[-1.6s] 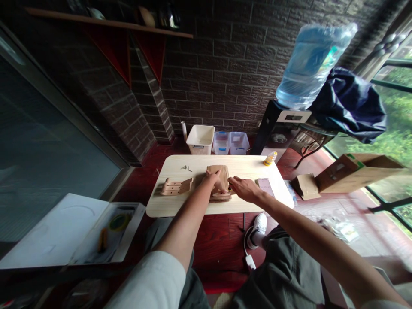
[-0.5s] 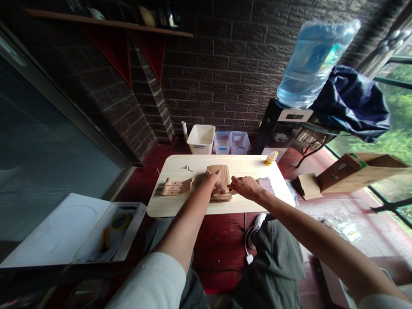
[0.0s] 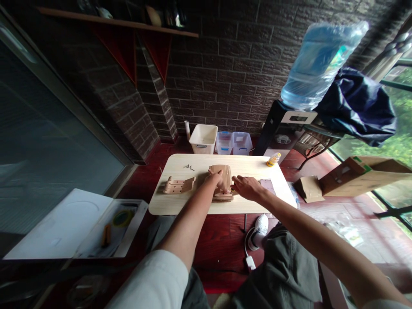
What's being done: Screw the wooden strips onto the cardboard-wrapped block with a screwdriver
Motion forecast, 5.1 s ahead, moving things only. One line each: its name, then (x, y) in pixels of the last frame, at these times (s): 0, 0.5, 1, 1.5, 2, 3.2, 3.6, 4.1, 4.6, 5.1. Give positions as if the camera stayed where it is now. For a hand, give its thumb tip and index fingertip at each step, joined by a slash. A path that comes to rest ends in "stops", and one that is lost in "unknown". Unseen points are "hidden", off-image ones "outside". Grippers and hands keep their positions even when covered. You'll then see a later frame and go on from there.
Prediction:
yellow and black screwdriver: (232, 187) (232, 186) (233, 188) (234, 187) (233, 187) (233, 186) (233, 188) (256, 180) (260, 204) (256, 204)
left hand: (229, 193)/(220, 170) (229, 191)/(220, 170) (228, 193)/(220, 170) (228, 193)/(220, 170) (229, 194)/(220, 170) (229, 193)/(220, 170) (229, 193)/(221, 169) (229, 195)/(220, 170) (231, 195)/(225, 180) (226, 200)/(224, 193)
right hand: (232, 186)/(235, 183) (232, 186)/(236, 184) (231, 188)/(233, 183) (233, 186)/(237, 184) (231, 187)/(236, 183) (233, 187)/(234, 183) (233, 187)/(235, 185) (262, 180)/(261, 181) (265, 206)/(257, 204) (261, 205)/(254, 204)

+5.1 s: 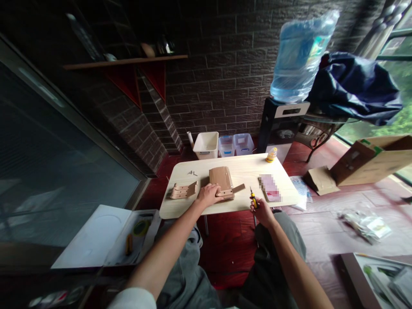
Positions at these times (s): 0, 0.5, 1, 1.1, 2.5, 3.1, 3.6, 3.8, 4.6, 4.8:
cardboard-wrapped block with attached strip: (221, 183) (221, 189) (225, 191) stops
curved wooden strip: (183, 194) (183, 194) (183, 194) (183, 194) (183, 205) (215, 184) (229, 177) (230, 182) (227, 180) (227, 181)
left hand: (223, 198)/(221, 192) (226, 201)/(223, 183) (220, 207)/(219, 189) (221, 207)/(219, 190) (173, 205)/(171, 204) (205, 193)/(203, 194) (233, 191)/(227, 188) (236, 194)/(230, 190) (232, 195)/(230, 192) (233, 195)/(229, 191)

